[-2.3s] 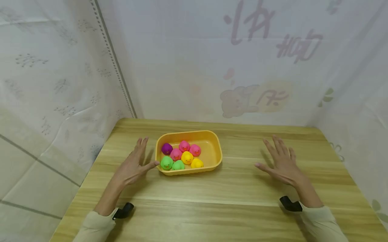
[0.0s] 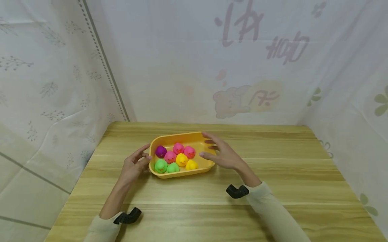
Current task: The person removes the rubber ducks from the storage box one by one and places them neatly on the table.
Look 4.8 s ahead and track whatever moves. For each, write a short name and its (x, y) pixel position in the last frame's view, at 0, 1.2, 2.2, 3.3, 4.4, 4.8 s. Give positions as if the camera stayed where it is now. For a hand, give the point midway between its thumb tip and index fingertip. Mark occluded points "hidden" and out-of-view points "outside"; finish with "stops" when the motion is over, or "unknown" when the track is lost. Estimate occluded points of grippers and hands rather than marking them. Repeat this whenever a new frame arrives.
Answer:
pink rubber duck: (189, 153) (189, 153) (189, 153) (194, 150) (211, 145) (221, 145)
right hand: (196, 144) (182, 145) (182, 150) (187, 149) (205, 144) (215, 142)

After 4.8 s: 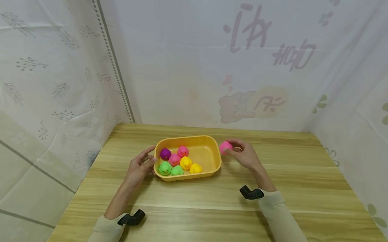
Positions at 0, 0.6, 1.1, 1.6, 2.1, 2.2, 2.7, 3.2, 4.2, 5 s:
pink rubber duck: (226, 149) (235, 150) (237, 152) stops
right hand: (221, 146) (230, 148) (234, 150) (235, 149) (234, 145) (232, 144) (219, 146) (207, 150) (189, 161) (190, 170)

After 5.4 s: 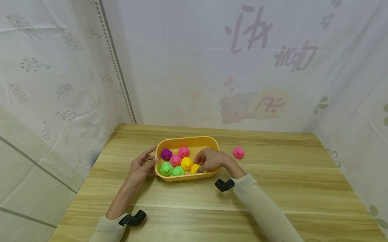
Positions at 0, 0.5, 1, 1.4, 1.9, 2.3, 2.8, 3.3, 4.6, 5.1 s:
yellow rubber duck: (196, 169) (196, 168) (198, 163) (201, 160) (209, 156) (217, 153) (226, 150) (237, 147) (251, 154) (250, 154)
right hand: (191, 171) (192, 170) (191, 164) (194, 159) (203, 154) (211, 151) (222, 148) (234, 145) (249, 150) (248, 151)

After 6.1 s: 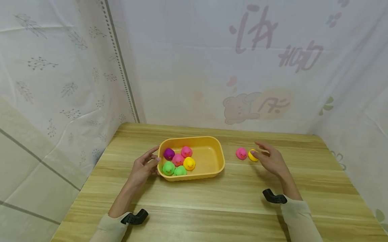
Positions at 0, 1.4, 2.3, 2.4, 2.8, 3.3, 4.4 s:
right hand: (249, 147) (217, 150) (194, 154) (191, 154) (186, 159) (184, 164) (185, 162)

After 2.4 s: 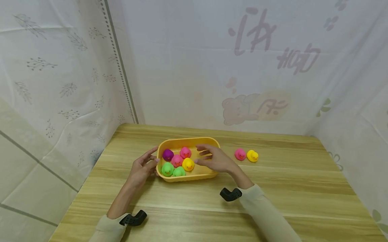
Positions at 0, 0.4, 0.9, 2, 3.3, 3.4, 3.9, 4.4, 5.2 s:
yellow rubber duck: (188, 165) (188, 165) (188, 164) (192, 163) (208, 155) (209, 154) (219, 151) (231, 147) (250, 147)
right hand: (190, 155) (185, 160) (183, 165) (183, 163) (202, 154) (204, 154) (214, 150) (226, 146) (246, 145)

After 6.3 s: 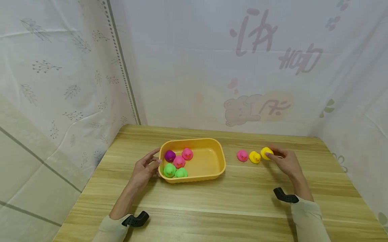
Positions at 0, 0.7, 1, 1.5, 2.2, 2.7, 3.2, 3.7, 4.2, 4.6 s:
right hand: (264, 150) (264, 154) (265, 154) (264, 151) (256, 147) (243, 146) (230, 146) (216, 148) (203, 150) (196, 151)

